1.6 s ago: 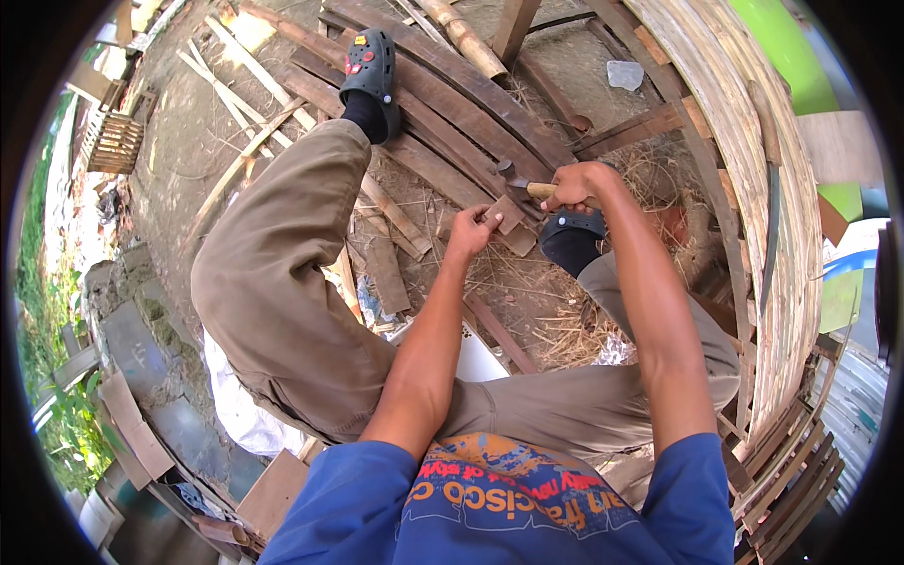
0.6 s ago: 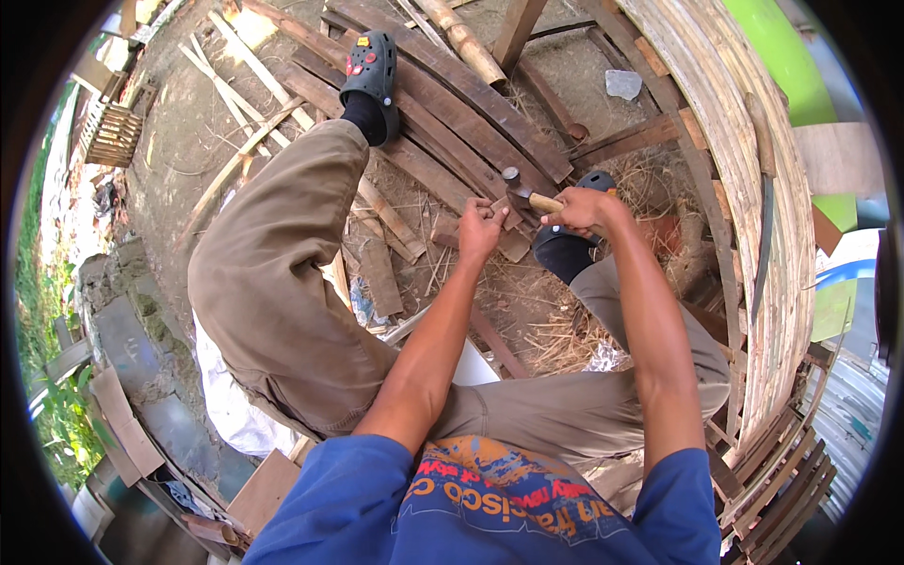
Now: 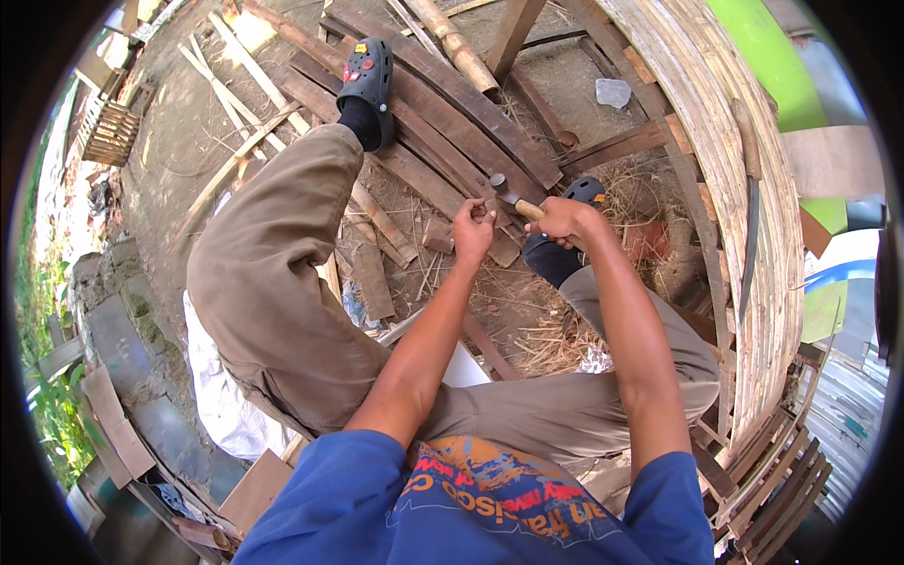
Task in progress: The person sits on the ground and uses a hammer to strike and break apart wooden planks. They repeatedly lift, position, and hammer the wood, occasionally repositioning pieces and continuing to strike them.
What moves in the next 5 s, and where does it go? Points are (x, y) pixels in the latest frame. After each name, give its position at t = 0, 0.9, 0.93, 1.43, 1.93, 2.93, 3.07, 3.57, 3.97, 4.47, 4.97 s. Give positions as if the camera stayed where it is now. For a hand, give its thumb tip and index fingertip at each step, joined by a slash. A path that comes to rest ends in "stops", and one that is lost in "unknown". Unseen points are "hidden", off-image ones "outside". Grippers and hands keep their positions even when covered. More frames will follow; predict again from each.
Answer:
claw hammer with wooden handle: (527, 209) (542, 215) (542, 214) (527, 219) (536, 192) (491, 240) (490, 233) (521, 215) (512, 214) (494, 229) (486, 236)
left hand: (494, 213)/(483, 203) (522, 224)/(534, 201) (523, 226)/(535, 203) (549, 238)/(542, 229) (564, 228)/(556, 214) (488, 281)/(495, 272) (493, 275)/(500, 268) (485, 157)/(497, 150) (437, 129)/(427, 133) stops
right hand: (527, 230)/(546, 235) (609, 199)/(570, 210) (612, 197)/(571, 212) (568, 206)/(570, 244) (580, 165)/(572, 196) (487, 274)/(516, 287) (495, 259)/(524, 275) (564, 209)/(535, 218) (529, 221)/(516, 231) (500, 243)/(499, 259) (491, 245)/(486, 265)

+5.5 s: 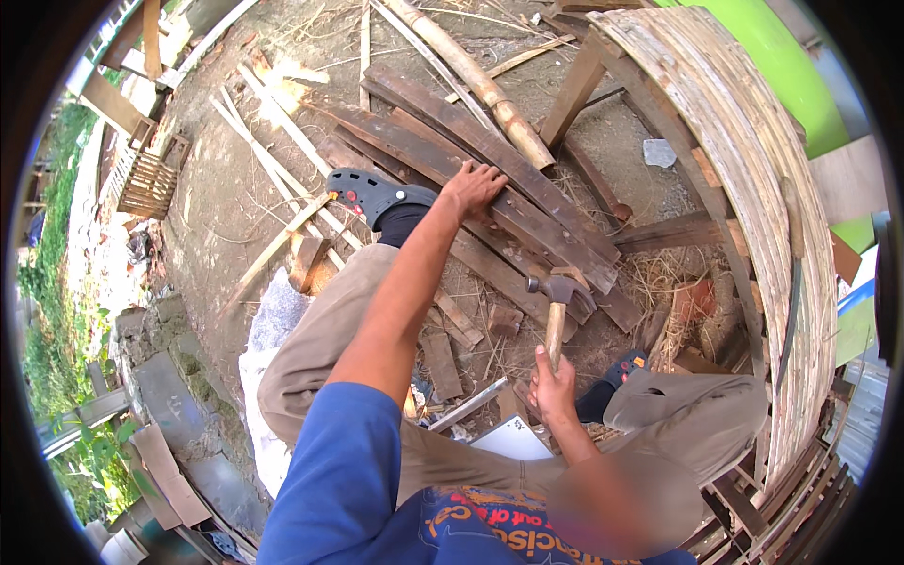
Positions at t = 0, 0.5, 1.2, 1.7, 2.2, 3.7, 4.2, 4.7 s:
claw hammer with wooden handle: (557, 322) (582, 323) hidden hidden hidden hidden hidden hidden
long dark wooden plank: (463, 181) (466, 117) hidden hidden hidden hidden hidden hidden
small flat wood piece: (572, 282) (657, 181) hidden hidden hidden hidden hidden hidden
left hand: (485, 224)/(499, 180) (456, 135)/(437, 82) unknown
right hand: (539, 346)/(539, 363) (561, 375)/(567, 368) unknown

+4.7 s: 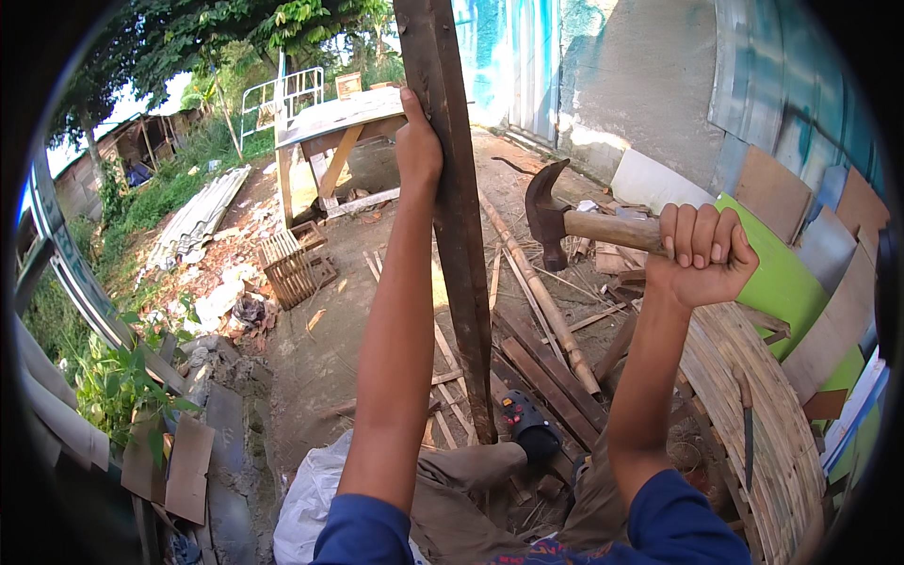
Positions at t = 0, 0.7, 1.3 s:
claw hammer with wooden handle: (610, 229) (549, 344) (574, 341)
long dark wooden plank: (458, 212) (396, 200) (400, 237)
left hand: (404, 87)/(436, 121) (342, 113)/(403, 143) (376, 158)/(363, 162)
right hand: (737, 223)/(718, 255) (577, 266)/(586, 305) (586, 278)/(585, 313)

